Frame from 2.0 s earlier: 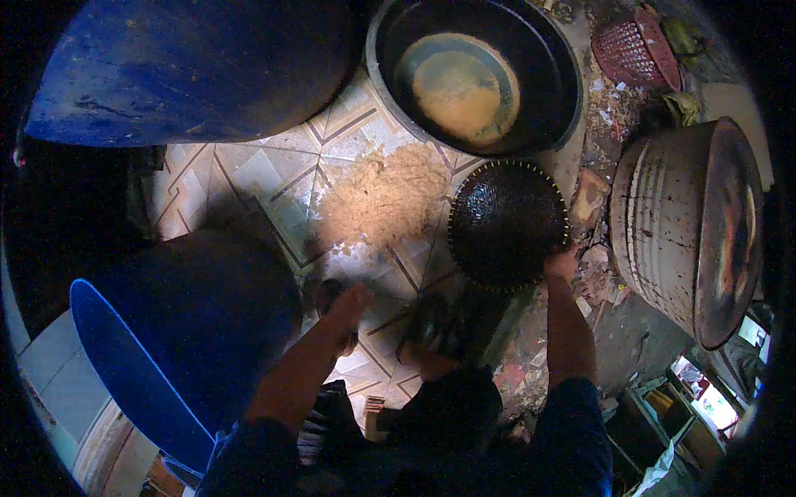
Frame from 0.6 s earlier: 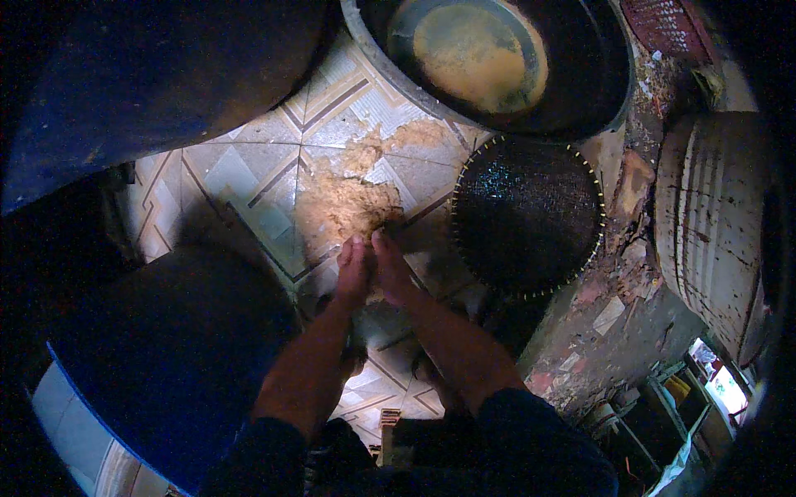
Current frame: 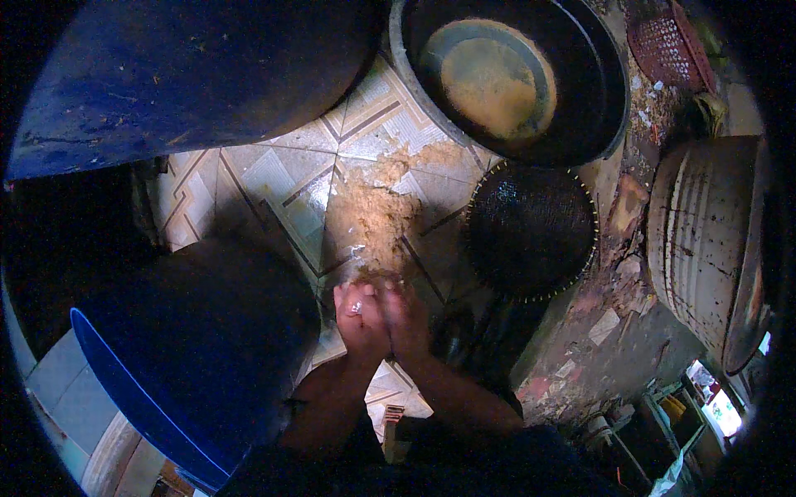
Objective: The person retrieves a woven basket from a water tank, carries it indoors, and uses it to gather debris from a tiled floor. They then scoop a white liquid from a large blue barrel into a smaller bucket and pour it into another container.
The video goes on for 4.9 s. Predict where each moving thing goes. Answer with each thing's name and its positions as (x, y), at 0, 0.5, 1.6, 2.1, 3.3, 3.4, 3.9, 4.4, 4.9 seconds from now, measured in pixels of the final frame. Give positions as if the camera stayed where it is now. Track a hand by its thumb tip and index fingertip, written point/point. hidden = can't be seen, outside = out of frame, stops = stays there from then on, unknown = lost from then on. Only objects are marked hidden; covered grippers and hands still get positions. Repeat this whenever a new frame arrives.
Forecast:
wet tan pulp debris: (374, 267) (366, 272) (375, 220) (370, 220) (375, 250) (379, 250) (381, 229) (358, 234) (375, 244)
left hand: (370, 291)/(377, 298) (380, 294)/(360, 278) (448, 372)/(447, 341) (448, 379)/(447, 349) (362, 239)/(350, 220) (362, 220)/(352, 203) (379, 238)/(376, 233) (355, 244)/(348, 231) (377, 254)/(369, 248)
right hand: (389, 289)/(383, 284) (374, 292)/(371, 279) (383, 198)/(397, 175) (375, 189)/(382, 165) (414, 282)/(413, 279) (403, 279)/(395, 276) (393, 229)/(383, 224) (365, 234)/(353, 233) (382, 240)/(370, 238)

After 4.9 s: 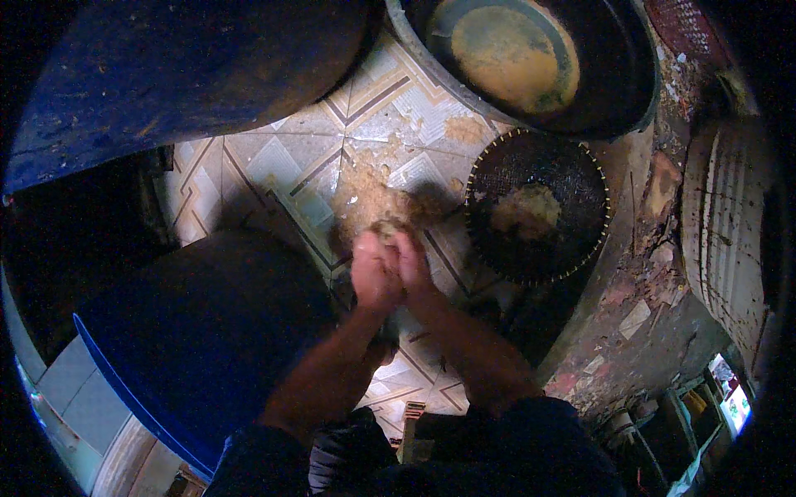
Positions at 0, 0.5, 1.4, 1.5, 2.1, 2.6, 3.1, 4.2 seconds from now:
wet tan pulp debris: (387, 232) (563, 214) (384, 213) (382, 211) (408, 208) (416, 215) (405, 228) (234, 268)
left hand: (390, 244)/(381, 237) (473, 362)/(476, 320) (460, 385)/(460, 339) (459, 387)/(459, 344) (458, 404)/(459, 364) (456, 399)/(461, 359) (456, 399)/(462, 360) (215, 283)/(236, 261)
right hand: (396, 228)/(383, 227) (551, 213)/(567, 200) (391, 187)/(397, 161) (371, 171)/(378, 146) (381, 261)/(376, 247) (403, 234)/(397, 215) (398, 260)/(393, 235) (218, 276)/(223, 282)

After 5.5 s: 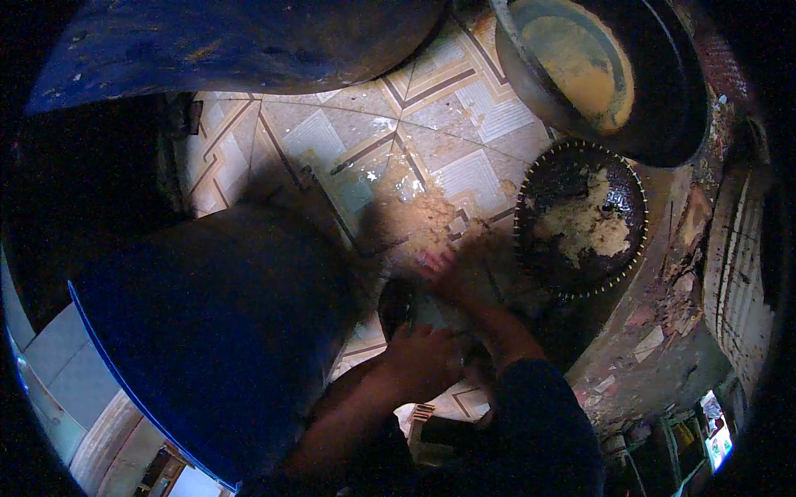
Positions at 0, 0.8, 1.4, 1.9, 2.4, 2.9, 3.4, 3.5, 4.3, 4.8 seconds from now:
wet tan pulp debris: (430, 221) (481, 195) (474, 236) (467, 223) (455, 250) (292, 244) (311, 248) (346, 246) (449, 227) (456, 217)
left hand: (466, 373)/(456, 350) (457, 386)/(433, 376) (469, 389)/(447, 375) (465, 389)/(448, 370) (440, 294)/(424, 261) (271, 254)/(293, 236) (293, 244)/(310, 233) (335, 248)/(322, 218) (430, 297)/(426, 267) (439, 319)/(430, 272)
right hand: (429, 264)/(435, 245) (445, 199)/(439, 183) (463, 258)/(495, 237) (452, 250)/(450, 229) (473, 220)/(444, 224) (291, 254)/(276, 257) (304, 250)/(289, 252) (359, 242)/(348, 238) (463, 246)/(480, 229) (465, 198)/(489, 180)

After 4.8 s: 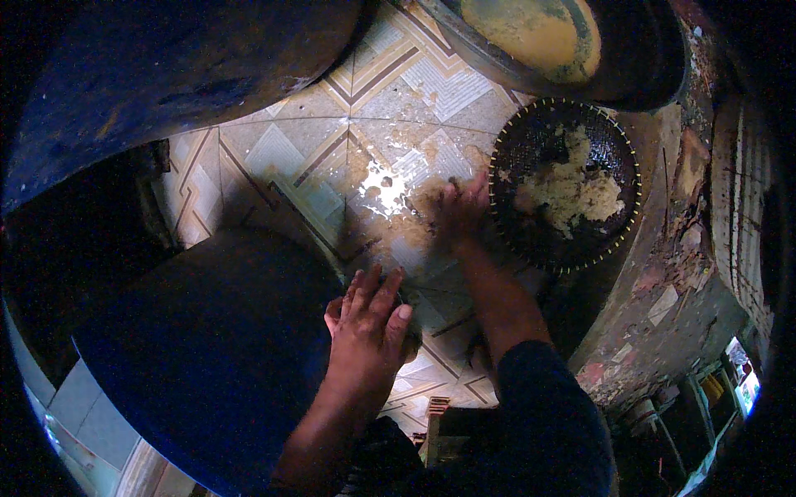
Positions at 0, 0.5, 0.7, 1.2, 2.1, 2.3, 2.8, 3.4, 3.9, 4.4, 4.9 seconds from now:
round dark woven basket: (563, 185) (563, 185) (565, 186) (564, 207) (571, 246) (614, 268) (625, 274) (646, 281) stops
left hand: (410, 321)/(392, 274) (428, 323)/(425, 288) (439, 335)/(446, 310) (448, 319)/(446, 287) (482, 297)/(467, 251) (543, 320)/(534, 270) (521, 349)/(530, 299) (478, 410)/(483, 363) (474, 414)/(476, 365) (476, 413)/(480, 364) (470, 417)/(472, 384)
right hand: (436, 184)/(457, 160) (494, 257)/(507, 239) (534, 253)/(543, 241) (566, 266)/(567, 253) (561, 321)/(562, 312) (576, 349)/(579, 339) (623, 335)/(624, 328) (522, 188)/(548, 174) (515, 141)/(540, 130) (437, 148)/(448, 118) (361, 272)/(350, 250)

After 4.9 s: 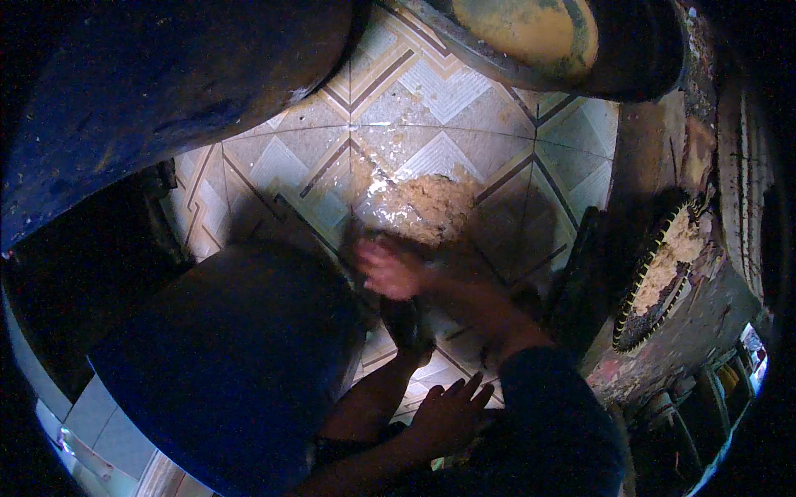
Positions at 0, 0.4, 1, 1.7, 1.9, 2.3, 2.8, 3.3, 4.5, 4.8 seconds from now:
wet tan pulp debris: (430, 207) (442, 201) (446, 184) (465, 180) (457, 177) (491, 186) (359, 314) (278, 312) (670, 259) (670, 259)
left hand: (483, 421)/(485, 387) (470, 434)/(477, 402) (460, 429)/(468, 396) (466, 431)/(478, 396) (465, 430)/(480, 395) (478, 411)/(479, 375) (344, 326)/(342, 287) (253, 304)/(277, 287) (447, 351)/(448, 306) (457, 350)/(449, 304)
right hand: (371, 279)/(359, 258) (394, 226)/(405, 199) (368, 195)/(359, 177) (441, 215)/(438, 200) (442, 203)/(436, 176) (476, 187)/(473, 180) (361, 274)/(349, 289) (270, 303)/(262, 297) (619, 268)/(631, 247) (500, 235)/(528, 209)

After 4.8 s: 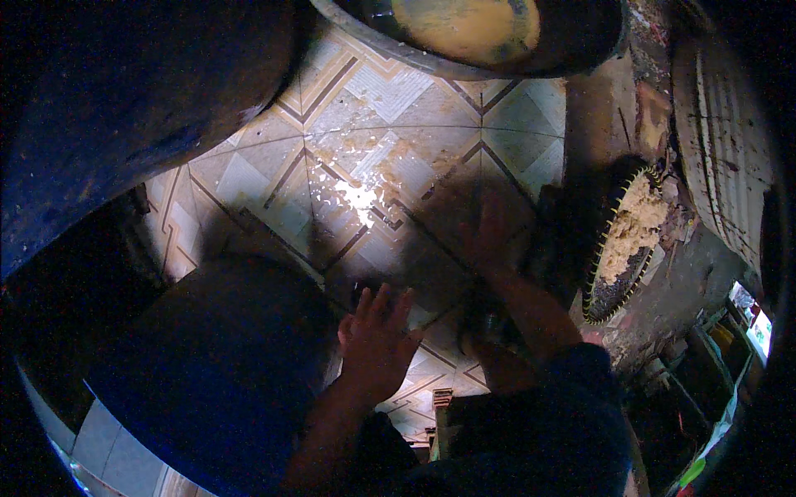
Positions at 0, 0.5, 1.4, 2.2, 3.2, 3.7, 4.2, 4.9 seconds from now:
left hand: (420, 335)/(407, 292) (423, 343)/(412, 299) (430, 345)/(420, 301) (441, 350)/(433, 307) (441, 356)/(432, 312) (429, 359)/(417, 331) (431, 363)/(423, 327) (432, 361)/(425, 321)
right hand: (457, 223)/(482, 195) (388, 180)/(391, 145) (432, 161)/(430, 173) (656, 226)/(666, 215) (380, 251)/(362, 229) (317, 238)/(303, 221) (384, 180)/(383, 151) (377, 187)/(370, 168)

